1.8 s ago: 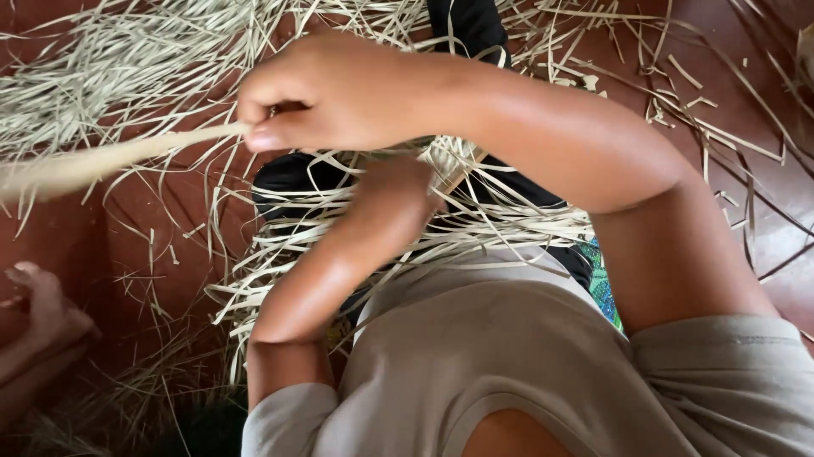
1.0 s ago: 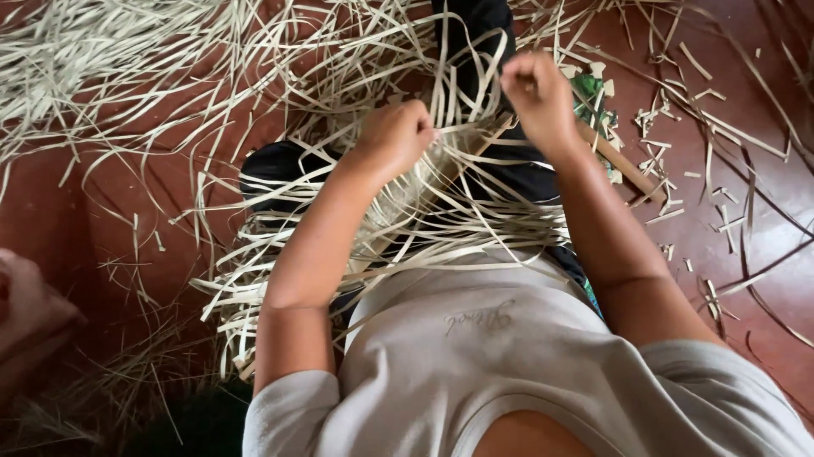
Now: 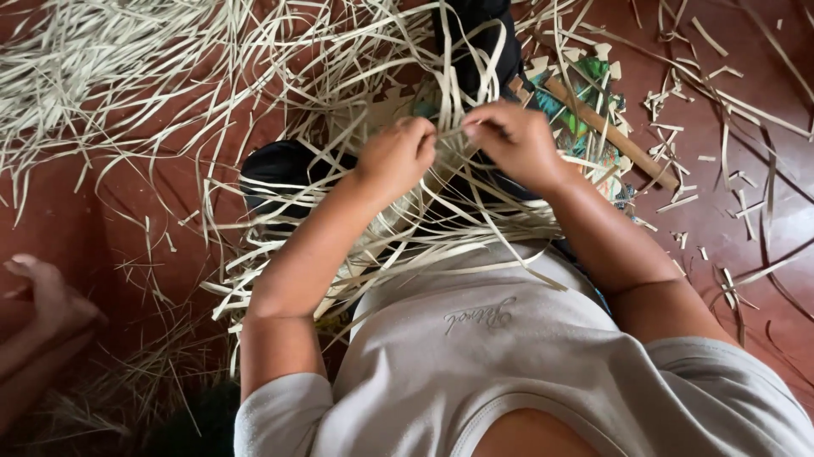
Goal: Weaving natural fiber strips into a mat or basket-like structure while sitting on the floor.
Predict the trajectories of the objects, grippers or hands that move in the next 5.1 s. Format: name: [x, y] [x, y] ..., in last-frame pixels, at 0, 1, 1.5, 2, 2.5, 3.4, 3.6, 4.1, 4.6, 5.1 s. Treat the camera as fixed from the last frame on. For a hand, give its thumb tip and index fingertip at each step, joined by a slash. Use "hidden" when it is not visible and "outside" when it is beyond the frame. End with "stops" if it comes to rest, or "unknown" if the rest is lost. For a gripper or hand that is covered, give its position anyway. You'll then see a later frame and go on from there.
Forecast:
left hand: [433, 140]/[429, 136] [434, 140]/[434, 144] [441, 140]/[437, 149] [434, 130]/[428, 133] [445, 137]/[440, 134] [433, 134]/[425, 129] [430, 131]/[424, 133] [438, 126]/[436, 127] [442, 124]/[435, 136] [447, 128]/[436, 134]
right hand: [472, 124]/[471, 118] [440, 164]/[441, 161] [443, 174]/[444, 169] [510, 276]/[492, 249] [453, 160]/[455, 164] [457, 117]/[462, 119] [456, 121]/[466, 123] [453, 156]/[458, 146] [491, 116]/[487, 118] [459, 142]/[456, 136]

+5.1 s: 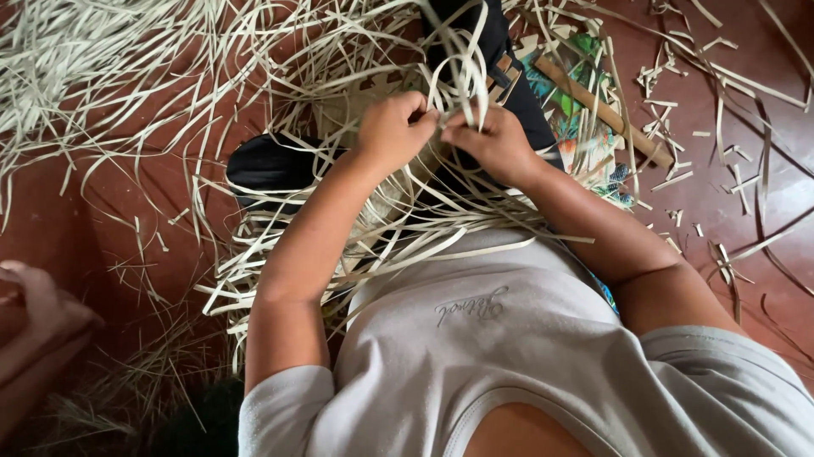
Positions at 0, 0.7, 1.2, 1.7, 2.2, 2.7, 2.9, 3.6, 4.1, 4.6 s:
left hand: [432, 116]/[422, 123] [426, 113]/[422, 121] [437, 107]/[428, 125] [431, 107]/[422, 115] [441, 112]/[438, 111] [434, 114]/[434, 89] [434, 115]/[432, 99] [443, 111]/[421, 129] [441, 108]/[429, 117] [450, 117]/[441, 119]
right hand: [445, 130]/[442, 124] [448, 102]/[447, 105] [456, 130]/[462, 126] [457, 137]/[452, 137] [500, 26]/[498, 28] [453, 98]/[460, 95] [469, 62]/[474, 54] [465, 134]/[464, 134] [469, 125]/[469, 132] [482, 54]/[493, 51]

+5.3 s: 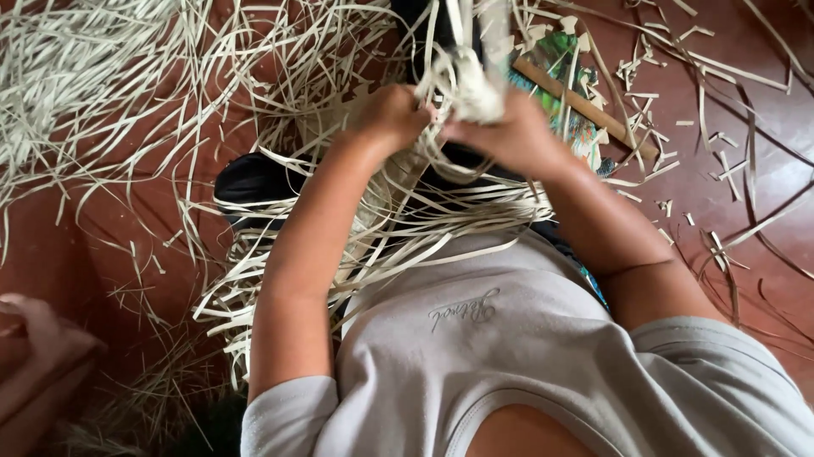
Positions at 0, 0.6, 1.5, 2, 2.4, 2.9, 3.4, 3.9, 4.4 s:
left hand: [423, 118]/[419, 126] [421, 112]/[407, 99] [431, 108]/[417, 123] [422, 110]/[407, 116] [425, 111]/[420, 124] [439, 93]/[425, 98] [416, 45]/[419, 37] outside/[263, 26] [415, 133]/[398, 132]
right hand: [443, 137]/[458, 117] [438, 147]/[440, 146] [459, 89]/[456, 86] [447, 100]/[451, 96] [446, 137]/[447, 128] [548, 76]/[573, 67] [452, 146]/[454, 118] [494, 147]/[489, 135] [456, 99]/[449, 100]

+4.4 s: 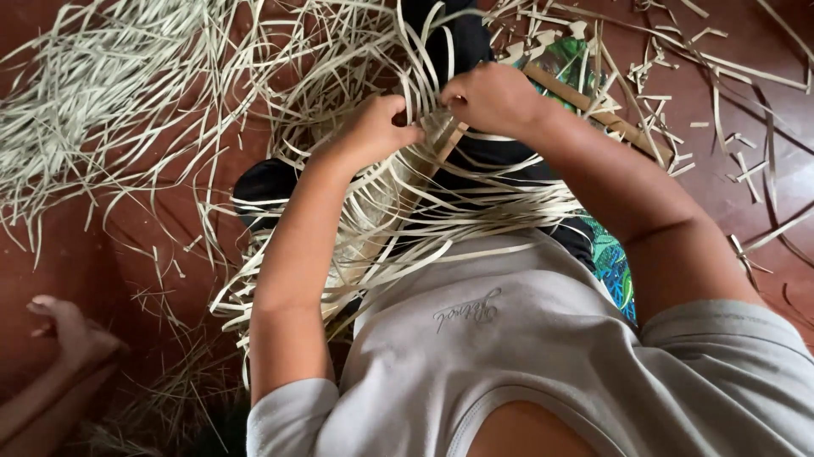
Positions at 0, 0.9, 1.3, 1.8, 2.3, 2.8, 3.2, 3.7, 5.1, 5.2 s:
left hand: [418, 135]/[401, 134] [427, 127]/[402, 129] [465, 140]/[463, 138] [390, 123]/[383, 129] [389, 122]/[380, 130] [388, 127]/[384, 130] [388, 128]/[388, 124] [397, 126]/[401, 133] [406, 130]/[402, 123] [405, 129]/[400, 124]
right hand: [459, 101]/[452, 102] [434, 105]/[435, 109] [280, 183]/[276, 184] [450, 62]/[462, 59] [461, 103]/[467, 88] [425, 113]/[427, 103] [406, 105]/[412, 103] [401, 154]/[414, 149] [424, 103]/[428, 108] [421, 109]/[428, 122]

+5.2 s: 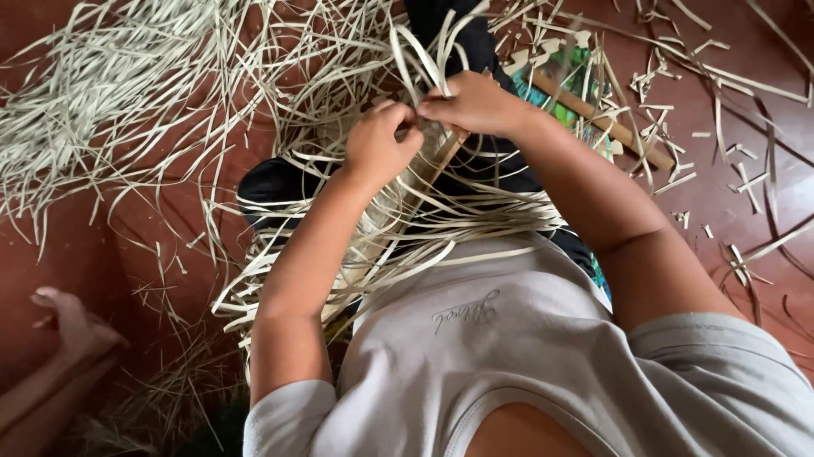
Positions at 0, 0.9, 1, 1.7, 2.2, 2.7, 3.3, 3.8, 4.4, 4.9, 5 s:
left hand: [413, 131]/[408, 126] [418, 122]/[411, 139] [422, 126]/[412, 137] [422, 129]/[420, 130] [423, 129]/[417, 129] [419, 126]/[418, 130] [434, 127]/[424, 133] [422, 115]/[411, 107] [425, 116]/[416, 122] [430, 123]/[427, 111] [433, 122]/[431, 112]
right hand: [429, 111]/[436, 124] [457, 110]/[456, 117] [440, 143]/[445, 140] [458, 42]/[458, 37] [436, 103]/[438, 107] [440, 122]/[439, 117] [432, 155]/[439, 145] [442, 148]/[442, 147] [452, 133]/[449, 137] [460, 59]/[462, 61] [452, 104]/[451, 98]

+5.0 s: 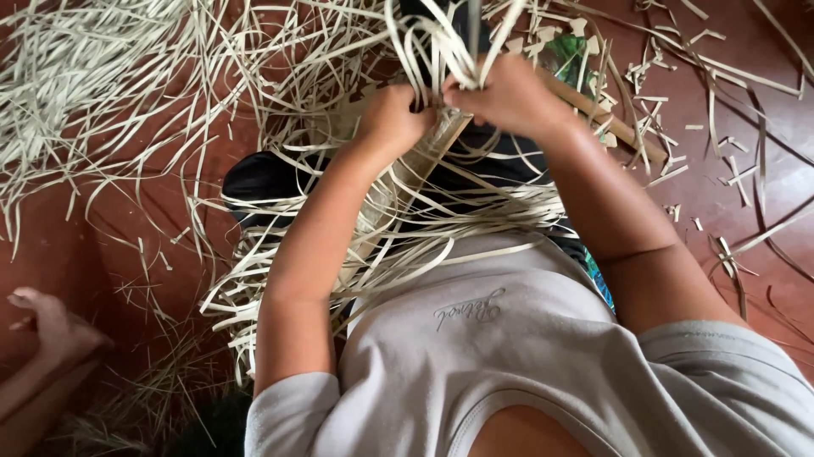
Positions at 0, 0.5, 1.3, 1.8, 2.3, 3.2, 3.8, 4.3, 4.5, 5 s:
woven fiber mat on a wooden stick: [384, 201] [384, 202] [387, 206] [386, 199] [385, 203] [390, 202] [393, 196] [397, 191] [399, 190] [397, 184]
left hand: [431, 117]/[429, 107] [437, 118]/[433, 121] [422, 121]/[416, 127] [429, 117]/[418, 127] [438, 106]/[427, 111] [443, 116]/[428, 124] [441, 103]/[429, 115] [439, 99]/[429, 103] [444, 107]/[433, 109] [437, 65]/[432, 70]
right hand: [452, 99]/[451, 93] [449, 149]/[451, 127] [471, 67]/[461, 75] [459, 90]/[465, 96] [483, 111]/[483, 102] [478, 58]/[501, 46] [464, 128]/[466, 115] [517, 67]/[528, 21] [549, 45]/[587, 2] [480, 197]/[479, 162]

